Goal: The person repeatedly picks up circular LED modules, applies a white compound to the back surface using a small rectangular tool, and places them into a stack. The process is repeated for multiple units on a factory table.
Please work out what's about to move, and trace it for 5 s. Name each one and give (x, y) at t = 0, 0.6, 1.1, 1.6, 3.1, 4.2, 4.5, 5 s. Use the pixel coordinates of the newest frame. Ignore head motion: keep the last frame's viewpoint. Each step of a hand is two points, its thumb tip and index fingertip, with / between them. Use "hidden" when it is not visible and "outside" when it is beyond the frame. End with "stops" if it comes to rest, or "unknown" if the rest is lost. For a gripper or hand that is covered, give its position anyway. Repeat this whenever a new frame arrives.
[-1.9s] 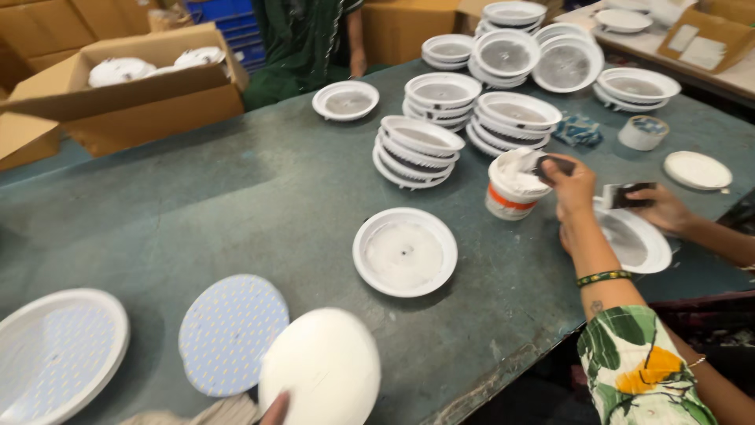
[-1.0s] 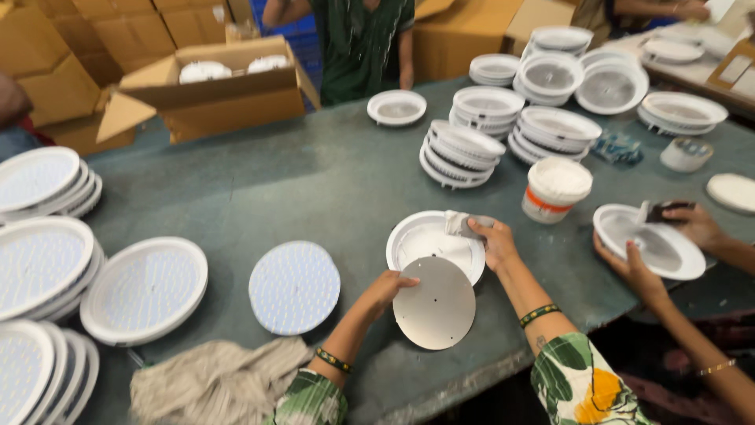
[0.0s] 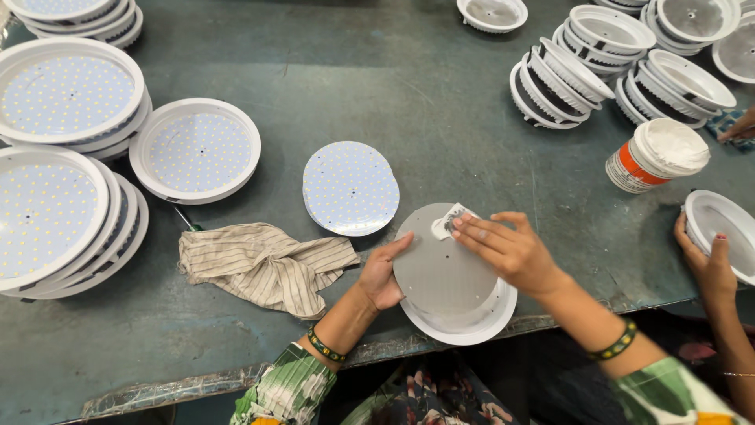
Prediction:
small rectangular scraper: (455, 221) (490, 218) (432, 237) (459, 217) (453, 211) (458, 211) (438, 224) (408, 262)
round LED board: (445, 259) (436, 248) (433, 245) (437, 246) (435, 248) (435, 248) (429, 248) (420, 240)
left hand: (409, 234)/(436, 237) (403, 234)/(431, 232) (407, 239)/(432, 232) (399, 230)/(437, 231) (400, 238)/(432, 231) (416, 239)/(424, 206) (410, 233)/(417, 204) (379, 227)/(401, 204)
right hand: (473, 245)/(455, 231) (505, 228)/(500, 212) (447, 260)/(435, 238) (475, 229)/(463, 221) (474, 222)/(462, 212) (452, 209)/(454, 198) (432, 223)/(431, 211) (426, 272)/(413, 263)

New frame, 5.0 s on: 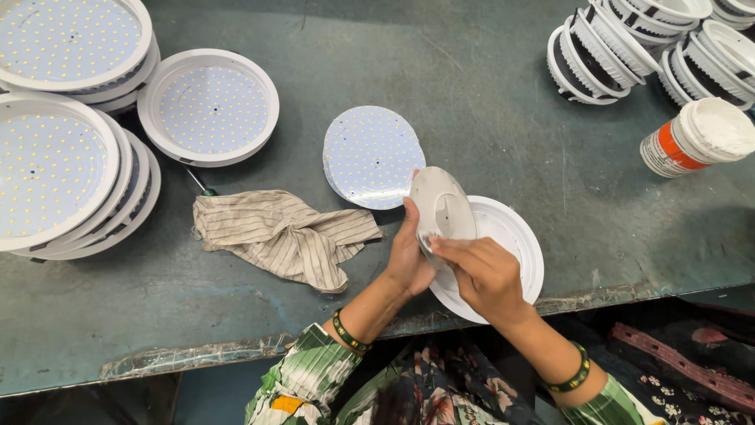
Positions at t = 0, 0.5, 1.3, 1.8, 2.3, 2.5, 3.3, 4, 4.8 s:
small rectangular scraper: (433, 243) (495, 224) (446, 196) (438, 253) (484, 280) (496, 213) (500, 211) (494, 264) (510, 207)
round LED board: (444, 218) (455, 218) (449, 223) (448, 222) (454, 228) (462, 234) (465, 231) (457, 224) (474, 230)
left hand: (402, 203)/(424, 179) (410, 198)/(433, 169) (418, 200)/(436, 172) (404, 200)/(427, 175) (403, 198)/(430, 176) (421, 203)/(448, 179) (422, 203)/(447, 179) (411, 197)/(435, 175) (432, 198)/(458, 179)
right hand: (450, 255)/(438, 245) (506, 235)/(498, 222) (460, 206)/(452, 192) (459, 267)/(442, 260) (509, 288)/(500, 284) (506, 225)/(504, 211) (510, 225)/(505, 215) (506, 272)/(496, 259) (532, 229)/(519, 216)

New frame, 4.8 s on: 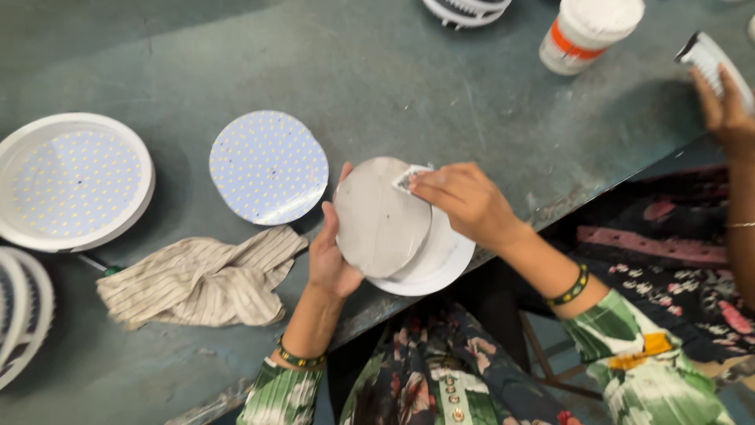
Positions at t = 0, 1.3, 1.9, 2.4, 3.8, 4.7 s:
small rectangular scraper: (410, 181) (551, 230) (504, 198) (504, 184) (582, 148) (646, 61)
round LED board: (383, 217) (458, 228) (456, 285) outside hidden hidden
white round lamp housing: (414, 233) (414, 233) (420, 243) (173, 287) hidden hidden
left hand: (324, 202)/(352, 168) (460, 291)/(469, 247) (413, 304)/(435, 295) (198, 361)/(207, 345) (408, 226)/(403, 193) (385, 215)/(360, 198)
right hand: (440, 195)/(420, 187) (558, 240)/(556, 226) (520, 196)/(513, 189) (513, 174)/(509, 174) (601, 153)/(591, 142) (651, 67)/(649, 53)

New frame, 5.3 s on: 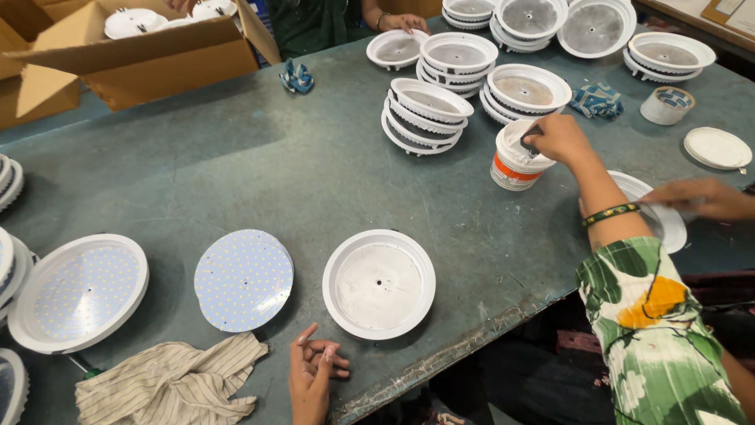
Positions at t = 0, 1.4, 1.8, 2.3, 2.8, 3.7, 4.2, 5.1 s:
small rectangular scraper: (530, 141) (578, 146) (512, 186) (391, 265) (398, 269) (384, 259) (413, 276) (290, 345)
round LED board: (243, 280) (243, 280) (243, 280) (233, 281) (247, 277) (250, 327) (285, 326) (328, 345)
white round lamp housing: (379, 283) (379, 283) (352, 310) (327, 377) stops
left hand: (329, 349)/(314, 327) (335, 331)/(325, 310) (317, 330)/(304, 310) (267, 340)/(239, 296) (257, 318)/(249, 292) (202, 375)/(223, 341) (229, 367)/(259, 334) (275, 372)/(308, 341)
right hand: (528, 142)/(531, 135) (565, 134)/(578, 118) (515, 179)/(515, 173) (405, 256)/(400, 253) (408, 263)/(402, 259) (396, 254)/(390, 252) (426, 270)/(421, 263) (317, 354)/(295, 348)

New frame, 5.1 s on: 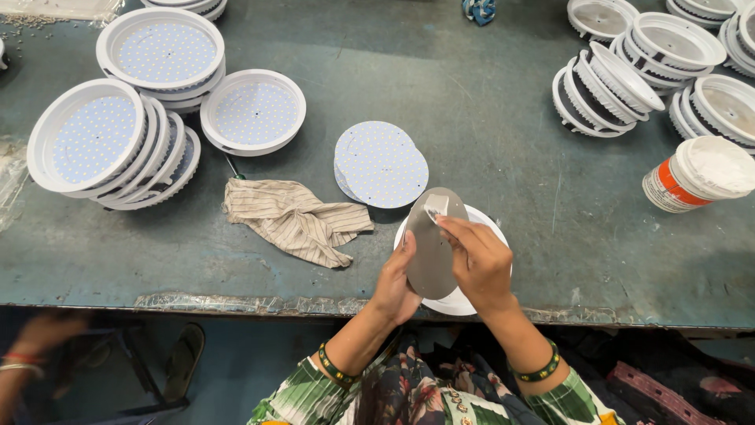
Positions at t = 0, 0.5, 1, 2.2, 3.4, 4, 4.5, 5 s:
small rectangular scraper: (438, 215) (417, 262) (470, 229) (478, 229) (471, 212) (466, 285) (465, 251) (450, 277)
round LED board: (435, 243) (426, 236) (430, 234) (442, 247) (441, 233) (425, 226) stops
left hand: (407, 233)/(437, 225) (389, 220)/(434, 215) (397, 214)/(438, 210) (411, 221)/(449, 217) (413, 222)/(447, 212) (394, 214)/(430, 204) (400, 212)/(433, 200) (399, 210)/(404, 183)
right hand: (453, 234)/(444, 218) (438, 276)/(425, 265) (483, 236)/(476, 228) (495, 242)/(486, 234) (487, 226)/(479, 216) (482, 295)/(472, 283) (481, 257)/(474, 247) (468, 288)/(459, 278)

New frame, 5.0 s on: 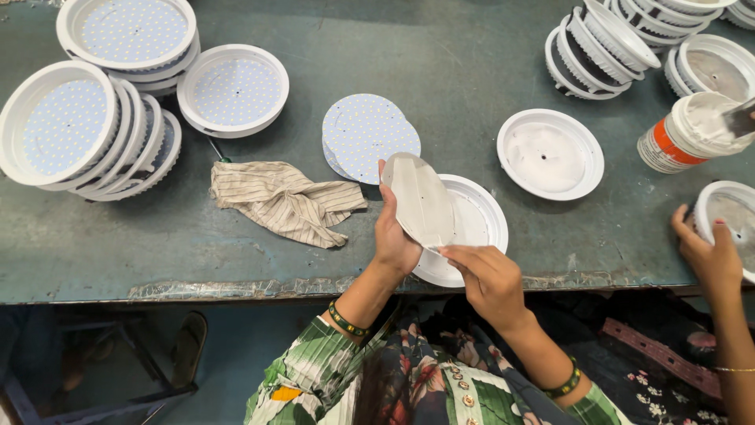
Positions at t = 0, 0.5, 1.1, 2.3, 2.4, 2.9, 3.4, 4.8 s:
small rectangular scraper: (438, 250) (443, 236) (457, 177) (409, 224) (427, 222) (434, 188) (410, 234) (559, 229)
round LED board: (419, 202) (417, 190) (440, 219) (421, 215) (418, 220) (418, 221) (421, 219) (444, 221)
left hand: (381, 187)/(386, 158) (378, 176)/(386, 148) (404, 198)/(421, 168) (380, 190)/(399, 163) (375, 192)/(395, 164) (378, 196)/(400, 168) (379, 186)/(406, 165) (437, 273)/(458, 257)
right hand: (456, 260)/(446, 250) (459, 243)/(452, 235) (467, 185)/(458, 170) (421, 239)/(411, 224) (438, 226)/(429, 213) (438, 195)/(431, 184) (432, 245)/(419, 234) (572, 227)/(569, 228)

